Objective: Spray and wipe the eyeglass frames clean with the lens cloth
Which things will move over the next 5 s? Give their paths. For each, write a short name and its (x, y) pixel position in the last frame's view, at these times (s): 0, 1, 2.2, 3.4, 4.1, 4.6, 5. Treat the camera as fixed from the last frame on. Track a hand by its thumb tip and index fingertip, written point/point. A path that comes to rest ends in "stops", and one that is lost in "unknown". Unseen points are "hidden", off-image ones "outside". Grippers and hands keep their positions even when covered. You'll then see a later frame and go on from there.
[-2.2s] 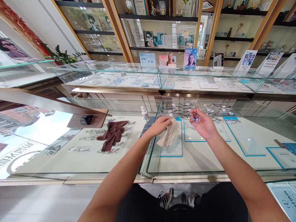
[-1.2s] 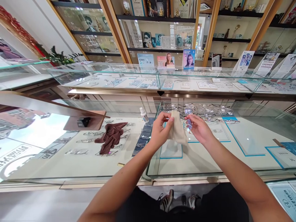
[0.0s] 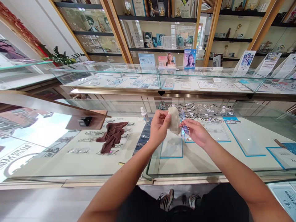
beige lens cloth: (174, 121) (176, 122) (177, 125) (177, 127) (173, 130) (180, 132) (183, 134)
thin rose-gold eyeglasses: (184, 126) (181, 128) (183, 131) (183, 132) (180, 132) (190, 124) (187, 126)
left hand: (171, 114)/(167, 118) (180, 118)/(179, 120) (182, 125)/(181, 119) (182, 123)/(182, 117) (178, 117)/(176, 129) (178, 117)/(182, 127) (184, 123)/(184, 135)
right hand: (184, 121)/(182, 123) (178, 126)/(179, 130) (183, 125)/(183, 129) (182, 128)/(180, 130) (177, 132)/(176, 135) (191, 115)/(191, 118) (185, 119)/(185, 122)

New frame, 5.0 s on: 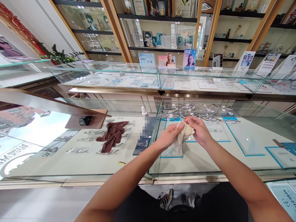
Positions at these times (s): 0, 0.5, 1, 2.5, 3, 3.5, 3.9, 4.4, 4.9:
beige lens cloth: (183, 134) (183, 134) (179, 137) (180, 130) (183, 120) (189, 130) (165, 121) (164, 98) (170, 105)
thin rose-gold eyeglasses: (187, 125) (187, 125) (186, 122) (192, 117) (189, 115) (195, 117) (191, 111) (188, 94) (192, 98)
left hand: (185, 123)/(185, 135) (190, 130)/(189, 132) (187, 124)/(185, 133) (174, 111)/(184, 118) (182, 117)/(188, 122) (185, 121)/(188, 131) (177, 114)/(166, 125) (194, 114)/(183, 72) (190, 109)/(188, 91)
right hand: (186, 119)/(186, 122) (187, 119)/(185, 123) (186, 122)/(185, 125) (192, 114)/(192, 118) (184, 123)/(184, 127) (197, 112)/(198, 117) (196, 110)/(196, 115) (201, 92)/(203, 103) (200, 97)/(202, 107)

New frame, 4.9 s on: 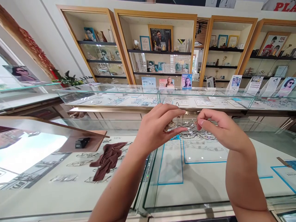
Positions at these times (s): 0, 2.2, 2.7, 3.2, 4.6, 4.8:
beige lens cloth: (169, 126) (150, 113) (150, 114) (148, 114) (150, 113) (151, 113)
thin rose-gold eyeglasses: (190, 120) (184, 106) (184, 105) (183, 105) (185, 101) (186, 100)
left hand: (189, 129)/(186, 114) (172, 112)/(165, 94) (173, 112)/(167, 95) (171, 113)/(165, 94) (173, 110)/(160, 90) (172, 108)/(159, 93)

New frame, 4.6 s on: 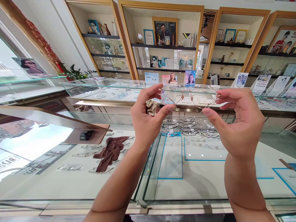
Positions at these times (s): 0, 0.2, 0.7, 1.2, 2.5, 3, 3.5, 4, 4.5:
thin rose-gold eyeglasses: (188, 97) (189, 97) (189, 97) (188, 97) (188, 96) (186, 96) (184, 96) (182, 94) (181, 95)
left hand: (175, 106)/(163, 86) (175, 104)/(161, 88) (176, 105)/(161, 89) (180, 109)/(159, 90) (177, 107)/(159, 91) (172, 103)/(158, 91) (175, 107)/(155, 88) stops
right hand: (204, 107)/(214, 94) (204, 108)/(214, 93) (206, 106)/(214, 89) (205, 105)/(212, 88) (206, 104)/(212, 86) (209, 104)/(209, 87) (209, 102)/(206, 87) (209, 104)/(205, 87) (201, 104)/(200, 88)

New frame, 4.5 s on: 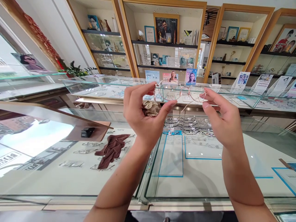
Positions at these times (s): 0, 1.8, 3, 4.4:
beige lens cloth: (151, 108) (153, 109) (153, 109) (157, 113)
right hand: (204, 103)/(203, 87) (215, 95)/(206, 85) (216, 94)/(205, 90) (211, 93)/(201, 91)

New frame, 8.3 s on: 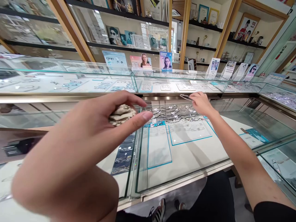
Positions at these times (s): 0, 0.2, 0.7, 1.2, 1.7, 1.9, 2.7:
beige lens cloth: (122, 115) (129, 109) (145, 99) (136, 110) (132, 116) (125, 112) (141, 97)
dark-rimmed eyeglasses with tag: (186, 97) (166, 92) (148, 87) (156, 101) (153, 113) (151, 111) (157, 89)
left hand: (152, 112)/(143, 110) (153, 106)/(142, 117) (161, 94)/(157, 102) (161, 98)/(152, 109) (159, 96)/(149, 108) (143, 84)/(139, 94) (158, 94)/(157, 97)
right hand: (193, 101)/(188, 99) (176, 100)/(167, 96) (162, 103)/(148, 93) (167, 101)/(155, 107) (162, 107)/(159, 116) (165, 107)/(165, 115) (161, 101)/(167, 103)

